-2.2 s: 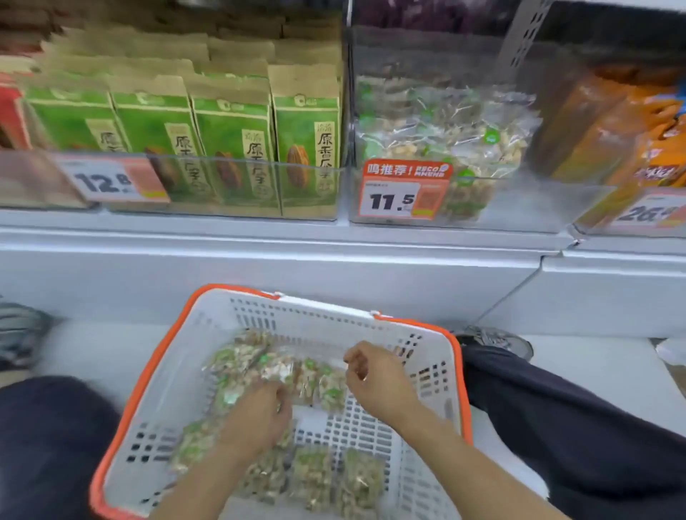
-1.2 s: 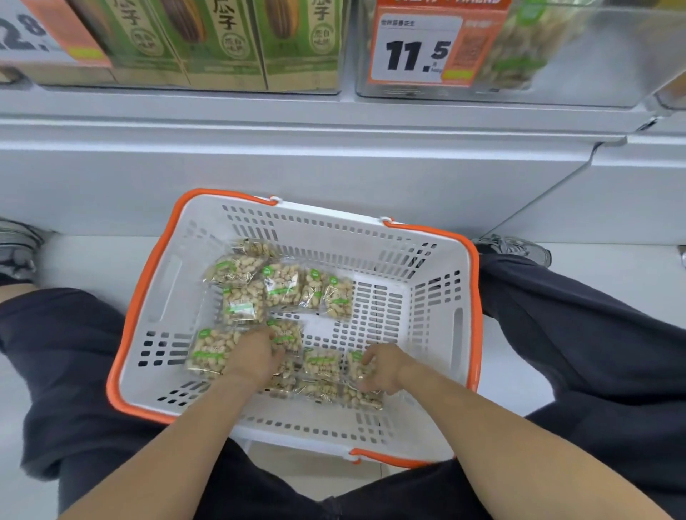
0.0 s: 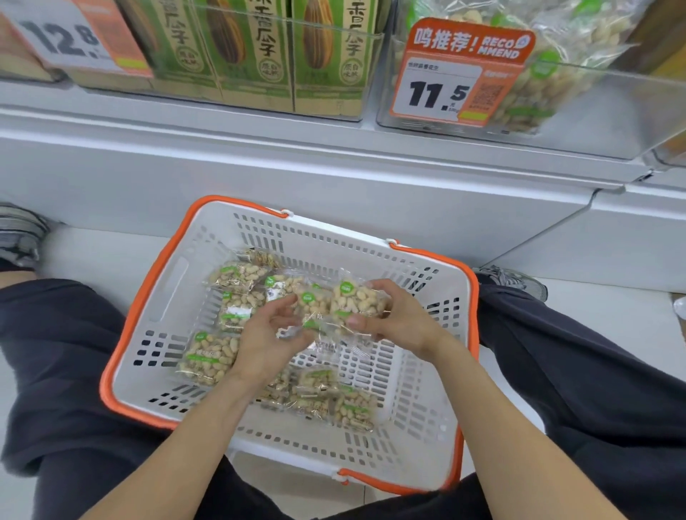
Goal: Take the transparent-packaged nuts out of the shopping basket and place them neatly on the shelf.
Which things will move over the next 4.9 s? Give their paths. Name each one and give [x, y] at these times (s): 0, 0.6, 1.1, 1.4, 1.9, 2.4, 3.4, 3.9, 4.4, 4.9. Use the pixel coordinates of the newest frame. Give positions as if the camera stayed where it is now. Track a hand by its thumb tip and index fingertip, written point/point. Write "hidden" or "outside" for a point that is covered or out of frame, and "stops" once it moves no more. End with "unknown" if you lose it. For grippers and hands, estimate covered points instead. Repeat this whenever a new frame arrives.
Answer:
clear nut packet with green label: [357, 301] [351, 309] [347, 312] [356, 317] [431, 272] outside [658, 57] [639, 74] [625, 75] [614, 77]
clear nut packet with green label: [311, 305] [313, 302] [320, 310] [356, 292] [431, 254] outside [613, 46] [608, 53] [604, 45] [590, 41]
left hand: [319, 333]/[299, 295] [336, 312]/[313, 291] [362, 346]/[346, 304] [367, 343]/[348, 303] [430, 328]/[451, 227] [543, 26]/outside [558, 15]/[557, 20] [567, 14]/[560, 22] [566, 12]/[560, 19] [565, 22]/[559, 23]
right hand: [349, 323]/[362, 291] [340, 341]/[354, 274] [342, 346]/[354, 286] [360, 304]/[379, 276] [425, 332]/[409, 223] outside [642, 65]/[662, 13] outside/[667, 14] outside/[644, 10] [646, 6]/[677, 12]

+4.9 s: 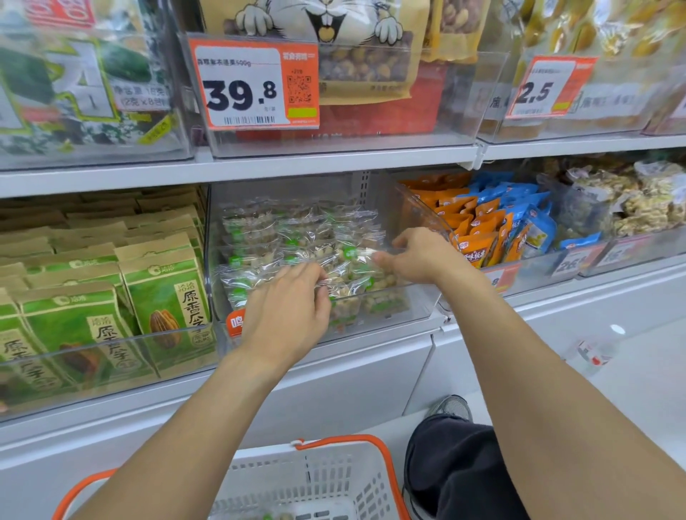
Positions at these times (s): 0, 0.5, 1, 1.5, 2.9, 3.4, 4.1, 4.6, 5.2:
clear nut packet with green label: outside outside outside outside outside [216, 503] [190, 489] [294, 402] [440, 269]
clear nut packet with green label: hidden hidden hidden hidden outside outside [153, 488] [261, 397] [452, 240]
left hand: [323, 282]/[323, 280] [323, 280]/[324, 278] [263, 416]/[277, 417] outside outside outside [215, 518]/[192, 463] [307, 446]/[277, 361] [437, 227]/[416, 223]
right hand: [370, 252]/[395, 241] [379, 267]/[393, 241] [289, 388]/[283, 390] outside outside outside/[210, 493] outside/[200, 438] [315, 464]/[293, 365] [434, 300]/[455, 234]

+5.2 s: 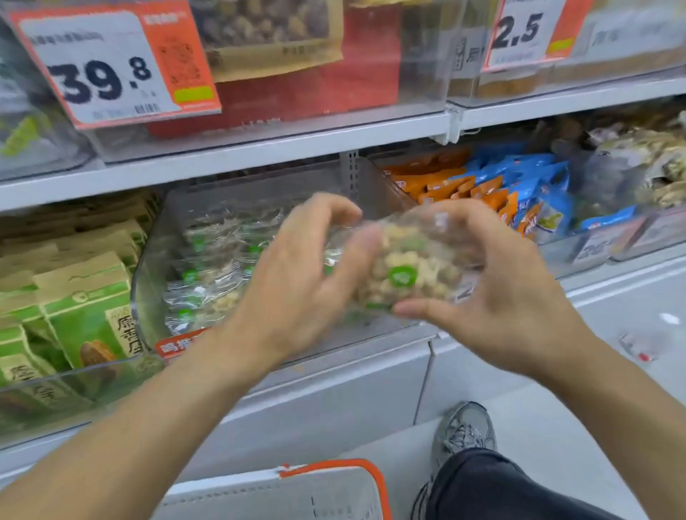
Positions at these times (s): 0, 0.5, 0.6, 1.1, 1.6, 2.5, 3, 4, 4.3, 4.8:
clear nut packet with green label: [407, 273] [413, 241] [409, 235] [374, 211] [346, 211] [347, 214] [344, 212] hidden hidden hidden
clear nut packet with green label: [405, 238] [404, 204] [396, 199] [357, 183] [336, 197] [335, 199] [335, 196] hidden hidden hidden
left hand: [375, 225]/[363, 219] [343, 198]/[333, 184] [342, 203]/[331, 186] [314, 207]/[309, 188] [312, 208]/[306, 187] [316, 209]/[310, 190] [317, 207]/[310, 195] outside outside outside
right hand: [387, 318]/[414, 229] [401, 259]/[431, 201] [395, 253]/[424, 196] [370, 228]/[378, 181] [344, 227]/[340, 192] [341, 223]/[337, 187] [346, 215]/[341, 175] outside outside outside

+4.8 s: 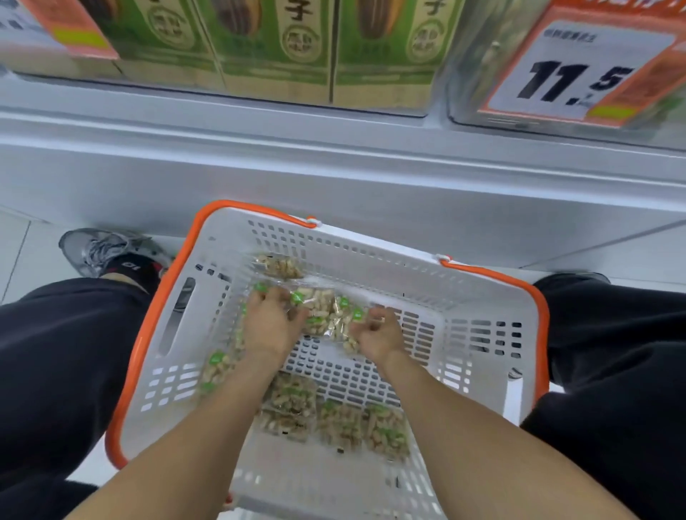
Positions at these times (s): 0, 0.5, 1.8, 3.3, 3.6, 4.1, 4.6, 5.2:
clear nut packet with green label: [349, 324] [359, 329] hidden outside outside outside outside outside
clear nut packet with green label: [312, 309] [324, 317] hidden outside outside outside outside outside
left hand: [306, 307]/[290, 297] [320, 313]/[307, 303] unknown
right hand: [355, 330]/[365, 317] [340, 327]/[360, 325] unknown

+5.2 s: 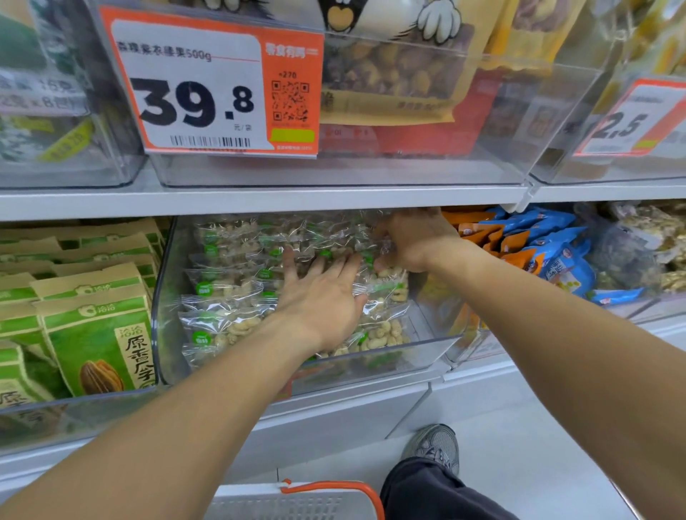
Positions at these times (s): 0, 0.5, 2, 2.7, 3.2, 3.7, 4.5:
clear nut packet with green label: hidden hidden hidden outside outside outside [108, 502]
left hand: [368, 285]/[359, 246] [369, 284]/[360, 245] outside outside outside outside outside/[115, 470]
right hand: [371, 268]/[373, 237] [393, 277]/[377, 236] outside/[259, 500] outside outside outside outside/[199, 453]

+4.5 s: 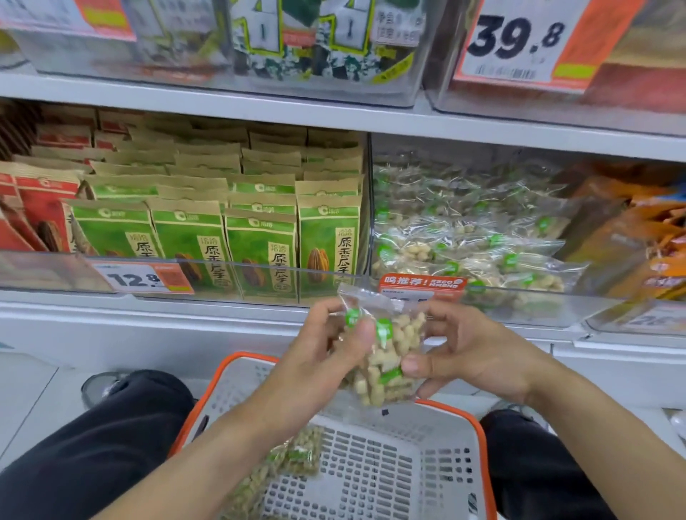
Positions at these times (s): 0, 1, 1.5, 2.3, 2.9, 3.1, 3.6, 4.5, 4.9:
clear nut packet with green label: [388, 354] [550, 368] outside [614, 247] [572, 254] [562, 254] [548, 266] [548, 267] [558, 248]
clear nut packet with green label: [356, 335] [554, 338] outside [623, 223] [579, 231] [568, 230] [557, 244] [558, 240] [573, 222]
left hand: [372, 336]/[372, 312] [523, 355]/[502, 302] [588, 277]/[582, 239] [520, 273]/[524, 263] [519, 279]/[519, 262] [526, 276]/[521, 259] [536, 282]/[531, 279] [541, 273]/[531, 265] [563, 263]/[517, 259]
right hand: [405, 373]/[394, 329] [526, 407]/[513, 326] outside [640, 252]/[610, 192] [582, 273]/[582, 229] [572, 270]/[581, 236] [564, 287]/[564, 252] [556, 268]/[554, 228] [560, 257]/[573, 286]

